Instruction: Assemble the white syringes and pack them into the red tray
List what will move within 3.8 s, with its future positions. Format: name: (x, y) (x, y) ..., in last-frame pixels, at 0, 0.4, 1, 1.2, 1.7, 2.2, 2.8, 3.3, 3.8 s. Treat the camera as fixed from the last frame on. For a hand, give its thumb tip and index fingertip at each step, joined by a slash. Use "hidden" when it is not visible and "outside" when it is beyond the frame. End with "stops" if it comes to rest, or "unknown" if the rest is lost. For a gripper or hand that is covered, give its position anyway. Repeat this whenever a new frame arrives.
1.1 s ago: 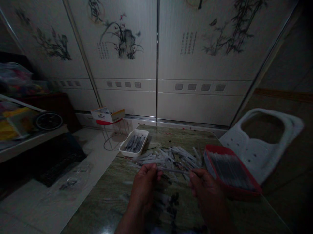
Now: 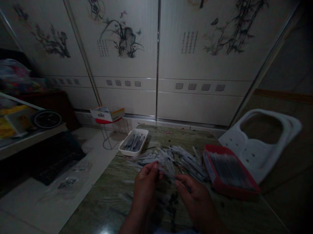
white pen-like syringe: (167, 174) (168, 175) (169, 177) (171, 177) (195, 168) (212, 162) (211, 160) hidden hidden
left hand: (159, 164)/(158, 163) (159, 165)/(158, 164) (160, 163)/(157, 159) (164, 165)/(161, 160) (161, 163)/(157, 159) (159, 163)/(156, 160) (146, 161)/(146, 160) (158, 175)/(160, 173) (159, 182)/(162, 183)
right hand: (176, 181)/(171, 181) (176, 181)/(172, 181) (178, 184)/(176, 192) (179, 189)/(175, 190) unknown

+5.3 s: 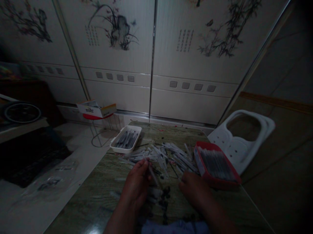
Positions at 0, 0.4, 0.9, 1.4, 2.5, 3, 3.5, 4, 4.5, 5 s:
translucent syringe barrel: (153, 175) (155, 171) (154, 172) (164, 180) (150, 167) (150, 167) (160, 170) (159, 168) (157, 165) (157, 166)
thin dark insert rod: (174, 170) (174, 170) (174, 170) hidden (172, 178) (171, 178) (170, 172) hidden hidden hidden
left hand: (149, 162)/(148, 160) (148, 161)/(147, 161) (148, 163)/(146, 160) (163, 169)/(162, 167) (141, 163)/(141, 162) (143, 163)/(142, 162) (155, 165)/(153, 167) (157, 167)/(155, 167) (154, 165)/(153, 166) (154, 165)/(153, 165)
right hand: (184, 183)/(184, 184) (184, 185)/(184, 185) (184, 187)/(183, 184) (181, 187)/(180, 187) (188, 192)/(182, 193) (186, 190)/(183, 196) (180, 179)/(175, 174) (185, 175)/(183, 163) (195, 188)/(192, 189) (188, 184)/(187, 186)

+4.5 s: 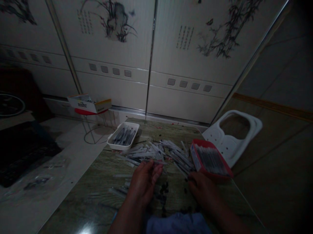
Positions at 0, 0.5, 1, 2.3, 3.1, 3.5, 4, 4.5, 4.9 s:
translucent syringe barrel: (156, 162) (157, 163) (157, 163) (160, 164) stops
right hand: (192, 183)/(189, 184) (186, 179)/(185, 181) (173, 170)/(173, 171) (173, 169)/(172, 170) (174, 167)/(172, 173) (175, 166)/(172, 175) (174, 168)/(173, 173) (174, 168)/(174, 179) (176, 168)/(174, 176)

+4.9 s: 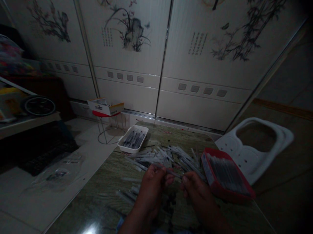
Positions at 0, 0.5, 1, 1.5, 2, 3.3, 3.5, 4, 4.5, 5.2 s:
translucent syringe barrel: (170, 173) (170, 172) (171, 172) (173, 172) (176, 172) (192, 175) (202, 190) (207, 194) (209, 193) (207, 199)
left hand: (167, 167)/(163, 168) (168, 166)/(164, 169) (167, 166)/(168, 168) (167, 166)/(166, 169) (171, 168)/(170, 168) (164, 167)/(165, 164) (135, 161)/(135, 158) (152, 185)/(152, 181) (157, 185)/(156, 183) (187, 205)/(183, 203)

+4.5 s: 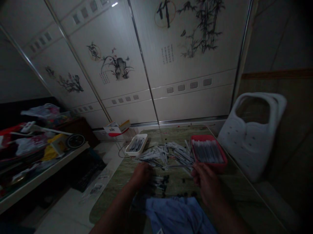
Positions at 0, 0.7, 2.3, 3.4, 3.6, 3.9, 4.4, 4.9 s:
translucent syringe barrel: (181, 166) (177, 170) (164, 176) (175, 169) (185, 169) (191, 158) (198, 147) (201, 148)
left hand: (152, 171)/(152, 171) (160, 174)/(162, 175) (156, 167)/(159, 166) (174, 164)/(168, 157) (187, 166)/(184, 163) (194, 155)/(192, 161) (201, 142)/(198, 142) (200, 146)/(198, 142)

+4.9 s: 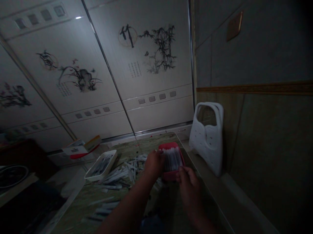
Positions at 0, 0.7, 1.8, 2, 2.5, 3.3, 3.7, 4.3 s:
thin syringe rod: hidden hidden hidden hidden (165, 176) (150, 183) hidden hidden
left hand: (163, 157)/(163, 153) (166, 162)/(167, 162) (182, 159)/(180, 149) (181, 157)/(179, 148) (153, 189)/(155, 177) (103, 224)/(111, 213) (113, 222)/(121, 212) (118, 211)/(125, 206)
right hand: (182, 168)/(179, 170) (178, 168)/(176, 172) (179, 168)/(176, 171) (179, 168)/(177, 171) (173, 172)/(173, 175) (154, 186)/(155, 190) unknown

